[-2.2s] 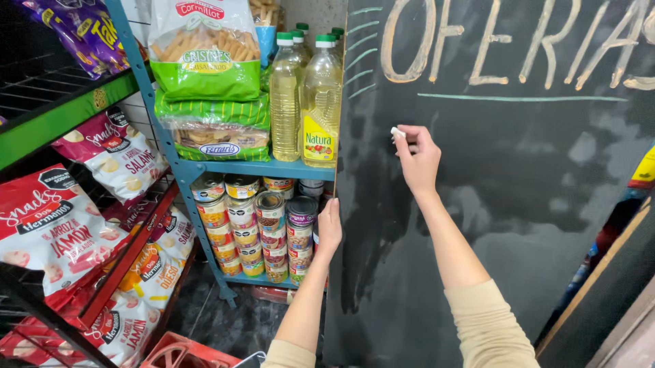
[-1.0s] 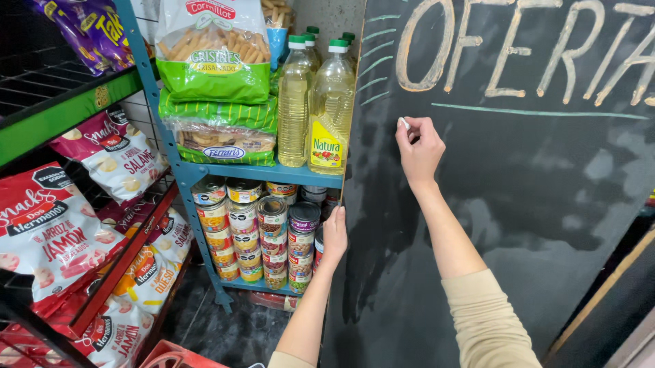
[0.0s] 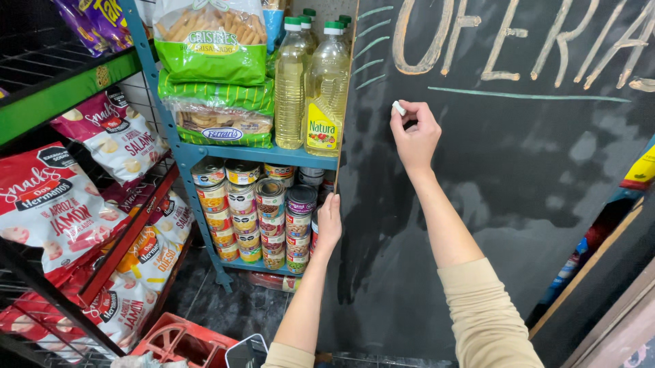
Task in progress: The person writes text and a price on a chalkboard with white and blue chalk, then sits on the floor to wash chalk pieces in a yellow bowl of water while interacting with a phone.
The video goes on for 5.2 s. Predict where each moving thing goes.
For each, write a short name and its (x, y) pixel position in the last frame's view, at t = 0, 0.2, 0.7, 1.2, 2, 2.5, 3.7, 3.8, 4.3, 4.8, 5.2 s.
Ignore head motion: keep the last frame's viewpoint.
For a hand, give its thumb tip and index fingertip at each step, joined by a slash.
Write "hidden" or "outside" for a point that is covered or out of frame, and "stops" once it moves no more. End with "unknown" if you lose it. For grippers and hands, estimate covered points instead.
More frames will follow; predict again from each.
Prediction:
white chalk piece: (398, 107) (397, 110) (396, 108) (395, 105) (376, 99) (358, 143) (383, 157) (379, 158) (359, 152) (358, 123) (392, 100)
left hand: (338, 191)/(338, 189) (338, 191)/(340, 190) (335, 192)/(341, 195) (338, 192)/(343, 206) (337, 195)/(343, 205) (337, 195)/(343, 205) (335, 196)/(341, 198) (336, 196)/(343, 198) (336, 194)/(343, 202) (336, 194)/(342, 203) (336, 197)/(341, 210)
right hand: (397, 111)/(400, 107) (398, 113)/(401, 110) (397, 109)/(399, 112) (397, 109)/(399, 113) (377, 104)/(379, 109) (357, 149)/(361, 156) (384, 161)/(388, 169) (379, 164)/(384, 173) (356, 159)/(363, 163) (354, 129)/(360, 130) (393, 102)/(402, 118)

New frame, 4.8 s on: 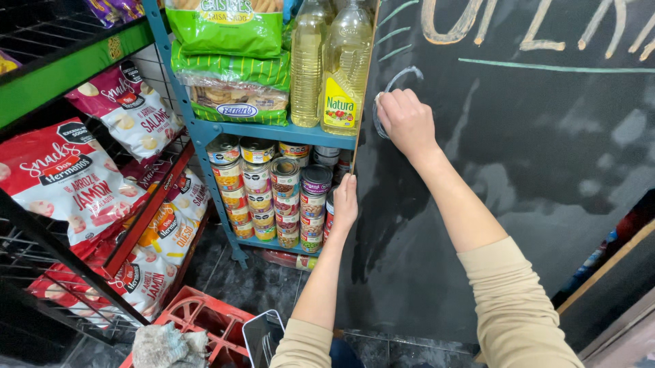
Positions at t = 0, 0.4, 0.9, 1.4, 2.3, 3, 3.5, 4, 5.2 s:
white chalk piece: (380, 97) (418, 72) (406, 67) (377, 109) (428, 121) (434, 109) (418, 141) (443, 132) (480, 113)
right hand: (376, 104)/(382, 105) (419, 74)/(429, 92) (406, 68)/(415, 83) (375, 116)/(382, 121) (429, 125)/(430, 128) (435, 114)/(435, 121) (418, 147)/(421, 153) (445, 138)/(448, 146) (484, 115)/(483, 118)

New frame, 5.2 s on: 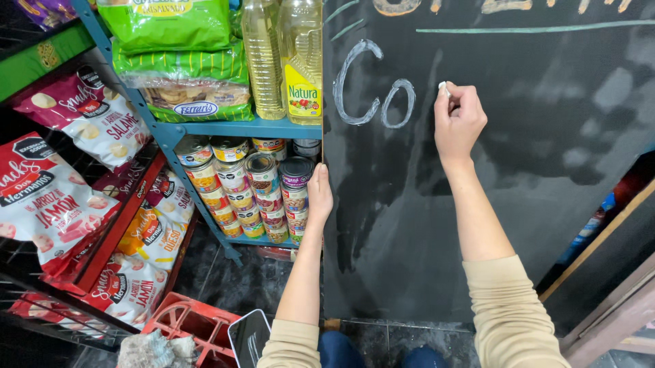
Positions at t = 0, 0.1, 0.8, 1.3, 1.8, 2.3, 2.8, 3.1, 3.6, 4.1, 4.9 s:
white chalk piece: (443, 88) (443, 87) (421, 94) (446, 110) (417, 126) (443, 121) (443, 101) (428, 96) (427, 86) (479, 96) (466, 96)
right hand: (448, 90)/(447, 94) (447, 89)/(444, 93) (423, 100)/(424, 105) (449, 116)/(448, 122) (415, 130)/(415, 135) (442, 126)/(441, 133) (446, 105)/(444, 115) (430, 102)/(430, 111) (430, 92)/(430, 101) (480, 99)/(482, 99) (464, 100)/(466, 109)

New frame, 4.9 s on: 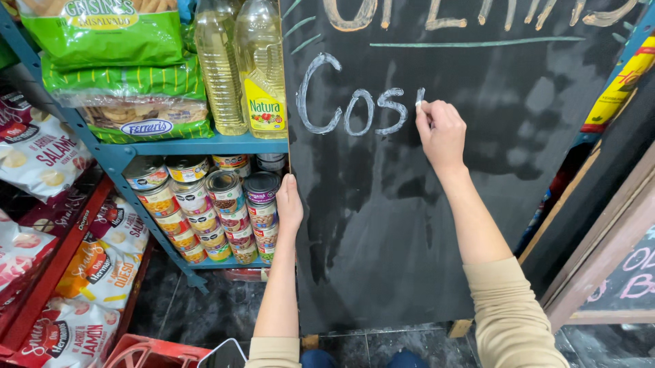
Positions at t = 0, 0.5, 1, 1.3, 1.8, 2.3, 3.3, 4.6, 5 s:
white chalk piece: (421, 104) (417, 129) (413, 90) (431, 88) (446, 98) (441, 101) (463, 98) (447, 130) (467, 128)
right hand: (419, 108)/(422, 116) (420, 132)/(421, 140) (415, 94)/(416, 104) (433, 90)/(434, 100) (450, 98)/(451, 101) (442, 103)/(444, 109) (467, 100)/(467, 100) (448, 135)/(451, 145) (469, 131)/(470, 136)

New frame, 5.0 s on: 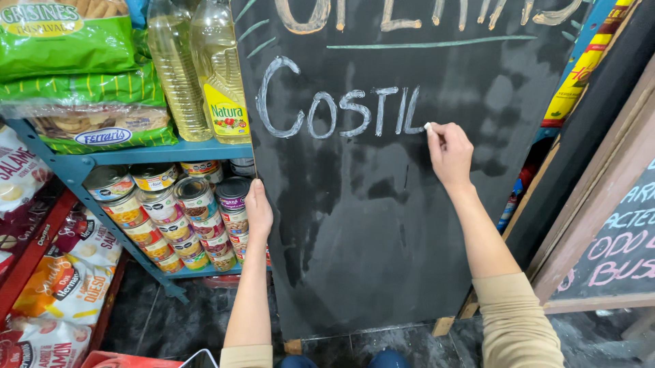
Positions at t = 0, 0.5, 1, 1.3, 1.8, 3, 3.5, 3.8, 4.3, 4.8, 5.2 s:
white chalk piece: (428, 127) (439, 84) (429, 124) (427, 132) (455, 132) (475, 83) (472, 128) (474, 123) (477, 107) (415, 88) (407, 129)
right hand: (430, 130)/(431, 135) (440, 85)/(441, 88) (427, 129)/(431, 134) (429, 137)/(432, 142) (456, 135)/(457, 136) (478, 82)/(478, 89) (472, 129)/(474, 134) (477, 128)/(477, 132) (479, 110)/(481, 116) (416, 93)/(419, 99) (409, 134)/(411, 141)

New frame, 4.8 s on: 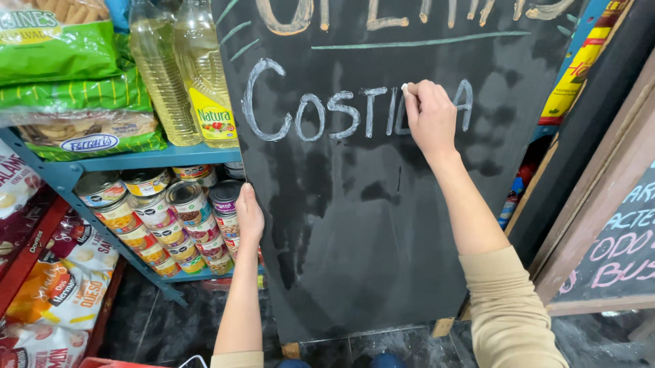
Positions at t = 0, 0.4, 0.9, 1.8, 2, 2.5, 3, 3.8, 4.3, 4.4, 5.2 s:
white chalk piece: (405, 88) (398, 131) (428, 93) (372, 112) (361, 95) (379, 93) (421, 145) (512, 87) (492, 86) (486, 93) (493, 129)
right hand: (406, 93)/(409, 99) (401, 136)/(403, 142) (428, 99)/(432, 104) (374, 120)/(378, 122) (363, 100)/(367, 106) (382, 96)/(386, 106) (423, 149)/(428, 148) (516, 83)/(517, 88) (491, 87)/(492, 94) (483, 96)/(486, 102) (494, 131)/(495, 137)

